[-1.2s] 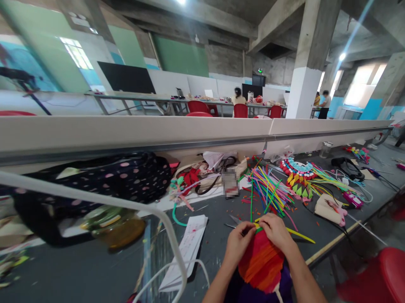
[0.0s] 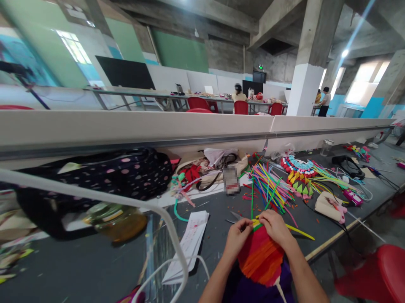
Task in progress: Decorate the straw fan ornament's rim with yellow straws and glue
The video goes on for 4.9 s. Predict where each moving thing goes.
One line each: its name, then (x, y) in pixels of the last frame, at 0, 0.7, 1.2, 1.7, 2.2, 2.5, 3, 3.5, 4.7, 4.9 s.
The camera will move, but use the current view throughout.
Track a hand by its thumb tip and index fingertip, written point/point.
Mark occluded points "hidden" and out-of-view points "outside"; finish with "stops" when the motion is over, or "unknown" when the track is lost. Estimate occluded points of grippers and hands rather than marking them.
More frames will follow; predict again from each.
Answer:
bunch of long yellow straws: (290, 227) (291, 224) (291, 224) (290, 226) (298, 226) (300, 230) (304, 238) (269, 216) (274, 219) (274, 220)
right hand: (263, 219)/(259, 223) (264, 219)/(261, 225) (264, 219)/(259, 225) (262, 219)/(259, 225) (268, 218)/(265, 223) (271, 218)/(266, 221) (272, 217)/(269, 222) (274, 219)/(271, 223) (278, 227)/(275, 227) (278, 228)/(277, 230)

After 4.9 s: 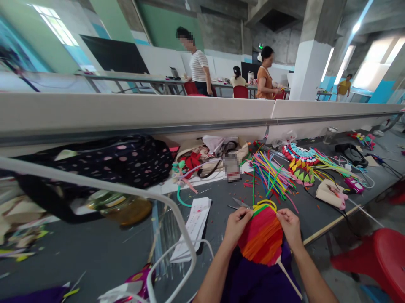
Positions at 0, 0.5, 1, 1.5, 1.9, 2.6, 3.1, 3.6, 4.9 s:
red and orange striped fan ornament: (261, 237) (262, 235) (261, 240) (261, 241) (259, 244) (261, 249) (259, 250) (259, 245) (257, 239)
bunch of long yellow straws: (274, 206) (275, 209) (276, 212) (277, 214) (277, 218) (278, 223) stops
left hand: (252, 211)/(253, 219) (252, 212)/(253, 218) (253, 213)/(253, 219) (251, 214)/(252, 220) (251, 215)/(251, 220) (255, 217)/(256, 222) (251, 219)/(255, 223) (249, 217)/(253, 220) (248, 216)/(251, 216)
right hand: (278, 214)/(277, 216) (279, 217)/(278, 218) (280, 218)/(280, 222) (282, 223)/(278, 223) (281, 225)/(279, 226) (281, 235)/(281, 236) (279, 237)/(280, 237) (277, 236)/(279, 231) (278, 232)/(281, 233)

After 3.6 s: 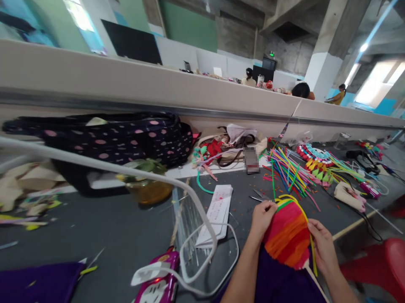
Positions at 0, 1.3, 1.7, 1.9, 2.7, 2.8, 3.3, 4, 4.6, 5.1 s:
right hand: (308, 226)/(307, 223) (309, 223)/(309, 225) (310, 227)/(308, 227) (311, 229)/(308, 227) (311, 232)/(306, 225) (310, 232)/(306, 225) (308, 233)/(306, 226) (308, 236)/(308, 233) (307, 242)/(306, 242) (306, 246)/(306, 240)

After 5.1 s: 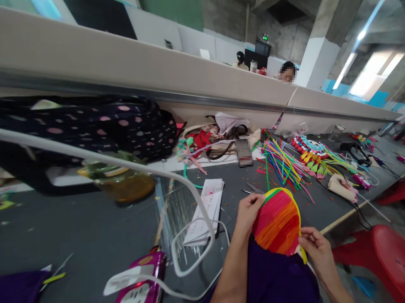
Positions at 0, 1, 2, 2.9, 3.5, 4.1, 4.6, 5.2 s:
red and orange striped fan ornament: (277, 222) (276, 227) (278, 228) (280, 230) (278, 230) (277, 231) (275, 230) (272, 230)
right hand: (300, 239)/(299, 232) (295, 244)/(299, 238) (297, 249)/(297, 244) (298, 252)/(298, 248) (298, 249)/(300, 243) (296, 249)/(295, 247) (294, 250)/(293, 250) (292, 245)/(291, 250)

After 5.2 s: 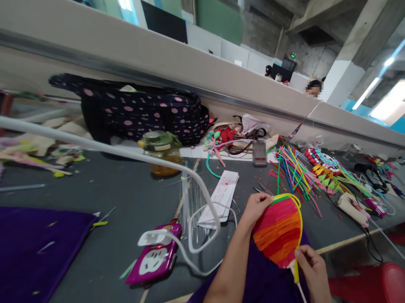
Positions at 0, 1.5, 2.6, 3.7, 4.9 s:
red and orange striped fan ornament: (278, 231) (277, 226) (281, 222) stops
right hand: (295, 252)/(294, 258) (297, 242)/(296, 251) (302, 237)/(301, 247) (303, 242)/(299, 252) (304, 240)/(301, 248)

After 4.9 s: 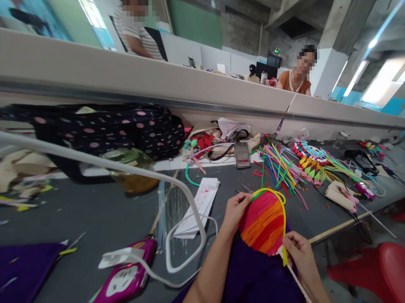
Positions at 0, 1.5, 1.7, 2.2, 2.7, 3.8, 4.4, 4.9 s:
red and orange striped fan ornament: (263, 223) (263, 222) (263, 221) (264, 220) (265, 222) (265, 222) (266, 214) (259, 219)
bunch of long yellow straws: (283, 209) (289, 192) (276, 179) (282, 178) (283, 181) (291, 175) (291, 171) (290, 175)
left hand: (253, 197)/(254, 200) (253, 199)/(254, 200) (253, 199)/(254, 201) (255, 198)/(255, 199) (257, 199)/(256, 200) (258, 197)/(257, 196) (261, 192)/(259, 189) (257, 192)/(256, 193)
right hand: (283, 238)/(282, 246) (329, 207)/(326, 203) (343, 203)/(341, 205) (318, 198)/(318, 196) (314, 202)/(317, 201) (240, 282)/(233, 266) (264, 253)/(259, 244) (280, 185)/(280, 189)

